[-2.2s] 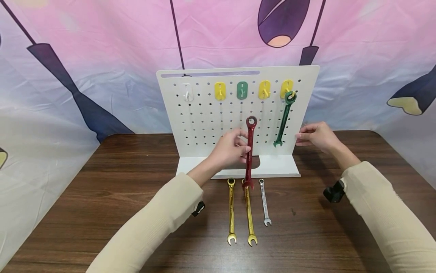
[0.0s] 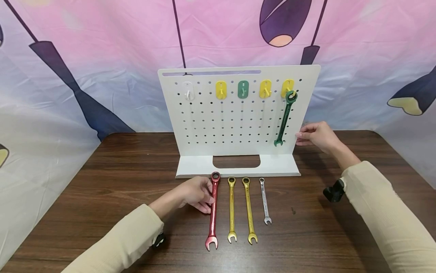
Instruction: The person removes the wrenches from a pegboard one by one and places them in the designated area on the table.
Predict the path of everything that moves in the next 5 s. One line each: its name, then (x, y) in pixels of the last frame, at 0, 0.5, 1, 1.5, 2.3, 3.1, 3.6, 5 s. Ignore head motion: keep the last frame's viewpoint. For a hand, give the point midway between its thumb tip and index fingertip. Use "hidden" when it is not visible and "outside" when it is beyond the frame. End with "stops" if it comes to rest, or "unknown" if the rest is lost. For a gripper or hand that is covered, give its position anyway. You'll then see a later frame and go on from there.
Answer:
left hand: (208, 199) (208, 202) (208, 201) (207, 196) (214, 178) (235, 156) (253, 147) (279, 122)

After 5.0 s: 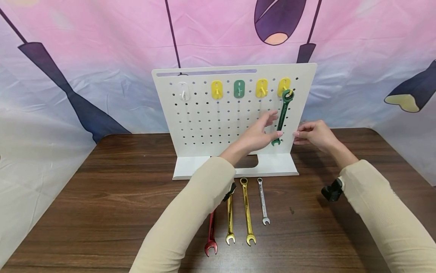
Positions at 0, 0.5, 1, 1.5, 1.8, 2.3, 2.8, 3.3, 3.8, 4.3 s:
green wrench: (282, 118) (282, 120) (283, 124) (284, 126) (285, 128) (287, 127) (289, 125) (279, 137) (264, 148) (250, 155)
left hand: (276, 121) (279, 119) (279, 120) (280, 121) (281, 121) (284, 120) (285, 117) (275, 129) (259, 141) (245, 149)

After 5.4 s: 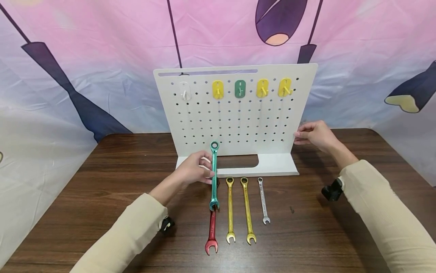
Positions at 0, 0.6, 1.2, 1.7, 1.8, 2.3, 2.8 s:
green wrench: (215, 177) (202, 191) (195, 204) (194, 212) stops
left hand: (208, 168) (196, 182) (190, 195) (188, 203) stops

